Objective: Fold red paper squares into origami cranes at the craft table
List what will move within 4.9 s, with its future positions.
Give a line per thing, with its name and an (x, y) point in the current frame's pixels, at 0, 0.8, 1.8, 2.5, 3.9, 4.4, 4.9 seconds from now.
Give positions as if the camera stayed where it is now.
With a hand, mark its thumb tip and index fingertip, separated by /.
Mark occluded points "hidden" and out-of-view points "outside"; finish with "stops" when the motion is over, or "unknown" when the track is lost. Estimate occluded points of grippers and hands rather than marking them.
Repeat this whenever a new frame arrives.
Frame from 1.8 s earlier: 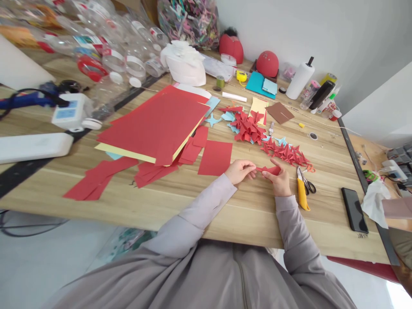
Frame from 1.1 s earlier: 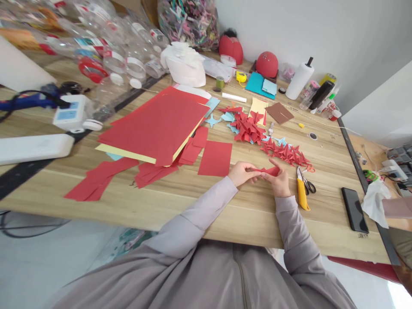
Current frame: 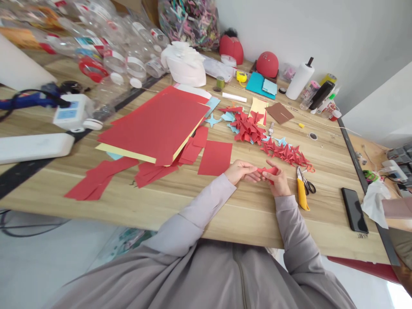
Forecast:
partly folded red origami paper: (268, 171) (269, 170) (269, 171) (269, 171) (274, 169) (258, 167) (254, 168)
left hand: (260, 169)/(259, 173) (260, 166)/(258, 170) (259, 165)/(257, 170) (265, 173)/(261, 175) (255, 161)/(257, 163) (264, 175)/(261, 159) (258, 172)/(260, 163)
right hand: (262, 173)/(267, 160) (263, 172)/(268, 161) (263, 171)/(269, 160) (260, 174)/(266, 160) (267, 168)/(275, 159) (269, 169)/(267, 157) (268, 172)/(261, 158)

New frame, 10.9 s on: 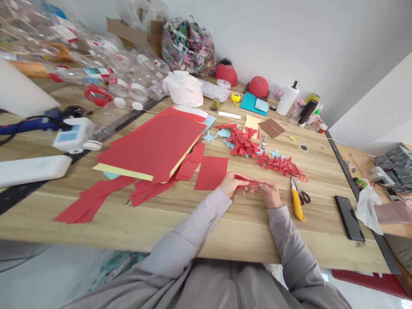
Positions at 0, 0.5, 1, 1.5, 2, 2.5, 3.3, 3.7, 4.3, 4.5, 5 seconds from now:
left hand: (252, 184)/(251, 180) (251, 182)/(250, 180) (254, 186)/(254, 183) (253, 185)/(253, 183) (242, 174)/(249, 175) (254, 188)/(254, 183) (253, 188)/(251, 187) (254, 188)/(250, 189) (252, 185)/(253, 182) (254, 186)/(254, 184) (256, 183)/(254, 185)

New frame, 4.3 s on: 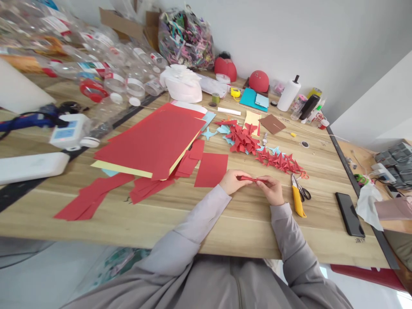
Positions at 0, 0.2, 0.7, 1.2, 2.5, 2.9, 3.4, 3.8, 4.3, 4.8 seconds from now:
left hand: (253, 182)/(253, 179) (254, 183)/(254, 181) (256, 180)/(254, 182) (255, 180)/(254, 181) (255, 180)/(255, 180) (255, 178)/(254, 180) (257, 184)/(256, 182) (255, 181)/(255, 180) (253, 183)/(256, 180) (258, 186)/(260, 185)

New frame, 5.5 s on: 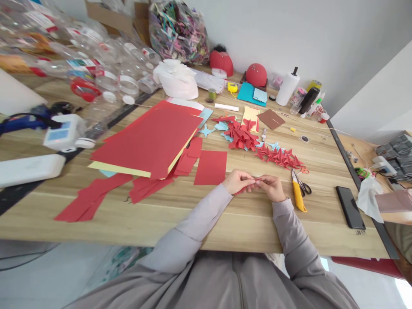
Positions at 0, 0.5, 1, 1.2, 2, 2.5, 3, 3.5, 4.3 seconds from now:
partly folded red origami paper: (248, 185) (246, 188) (246, 190) (246, 190) (253, 179) stops
left hand: (259, 182)/(256, 184) (259, 182)/(258, 186) (260, 183)/(256, 188) (259, 183)/(256, 188) (253, 182)/(254, 184) (250, 182)/(249, 184) (249, 176)/(249, 177) (248, 180)/(248, 181) (249, 182)/(250, 184)
right hand: (256, 182)/(255, 183) (257, 183)/(257, 184) (258, 183)/(257, 184) (258, 182)/(257, 183) (255, 182)/(251, 181) (257, 183)/(253, 184) (253, 181)/(251, 175) (255, 180)/(251, 182) (254, 182)/(250, 183)

